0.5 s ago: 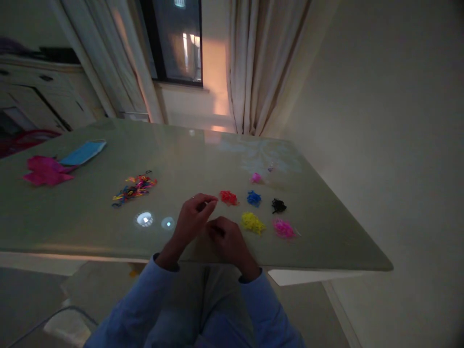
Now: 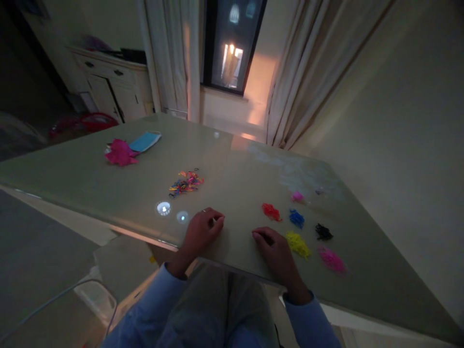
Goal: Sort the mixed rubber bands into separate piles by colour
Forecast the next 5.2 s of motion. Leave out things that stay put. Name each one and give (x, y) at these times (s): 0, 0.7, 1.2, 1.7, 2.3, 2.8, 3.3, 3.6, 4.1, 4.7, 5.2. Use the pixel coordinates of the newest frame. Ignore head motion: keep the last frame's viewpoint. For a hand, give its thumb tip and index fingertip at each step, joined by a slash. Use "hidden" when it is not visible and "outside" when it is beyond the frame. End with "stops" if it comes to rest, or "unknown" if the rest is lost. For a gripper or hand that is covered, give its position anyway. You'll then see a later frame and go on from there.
pink rubber band: hidden (198, 182) (201, 183) (208, 186) (300, 230) (324, 240) (345, 259) (343, 262) hidden hidden hidden
left hand: (223, 218)/(224, 220) (220, 216)/(223, 219) (219, 215)/(222, 218) (218, 214)/(221, 217) (222, 214)/(218, 216) (221, 214)/(217, 216) (219, 216)/(215, 215) (220, 216)/(216, 215) (222, 216)/(217, 215) (222, 214)/(220, 217) (189, 192)/(194, 188)
right hand: (255, 232)/(251, 234) (199, 185)/(195, 185) (203, 182)/(200, 186) (209, 184)/(206, 188) (300, 230)/(293, 237) (325, 241)/(317, 247) (349, 259)/(340, 257) (346, 263)/(337, 259) (334, 260)/(326, 255) (272, 241)/(266, 240) (273, 243)/(267, 242)

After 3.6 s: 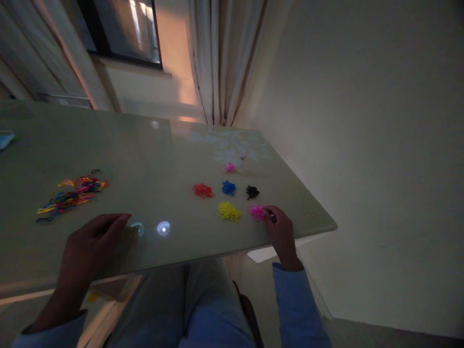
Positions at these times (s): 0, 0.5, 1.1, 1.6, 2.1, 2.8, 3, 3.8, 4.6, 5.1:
blue rubber band: hidden hidden hidden hidden hidden (142, 201) (163, 201) (233, 183) hidden hidden
left hand: (127, 219)/(127, 219) (128, 218)/(128, 219) (128, 216)/(133, 220) (76, 206)/(89, 197) (91, 196)/(98, 198) (139, 201)/(144, 198) (161, 202)/(163, 200) (232, 181)/(232, 184) (228, 181)/(229, 183) (156, 209)/(160, 211)
right hand: (265, 211)/(261, 210) (251, 213)/(247, 212) (198, 220)/(195, 221) (197, 222)/(196, 223) stops

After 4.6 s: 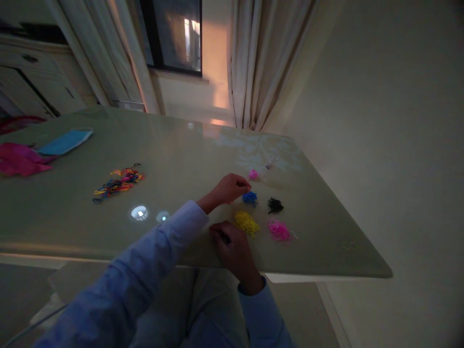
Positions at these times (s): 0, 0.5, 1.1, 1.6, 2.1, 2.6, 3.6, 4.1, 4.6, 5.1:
red rubber band: hidden hidden hidden (144, 175) (152, 177) (145, 185) (233, 197) (228, 197) hidden hidden
left hand: (249, 190)/(250, 192) (176, 208)/(180, 209) (146, 208)/(154, 208) (143, 206)/(152, 205) (142, 204)/(151, 204) (139, 204)/(147, 203) (141, 204)/(147, 202) (141, 204)/(147, 201) (142, 204)/(149, 203) (117, 194)/(126, 189)
right hand: (214, 232)/(207, 232) (213, 230)/(210, 231) (164, 197)/(165, 192) (147, 175)/(146, 177) (153, 178)/(153, 182) (142, 182)/(149, 187) (234, 194)/(232, 194) (231, 198)/(227, 197) (188, 230)/(185, 231) (190, 228)/(188, 229)

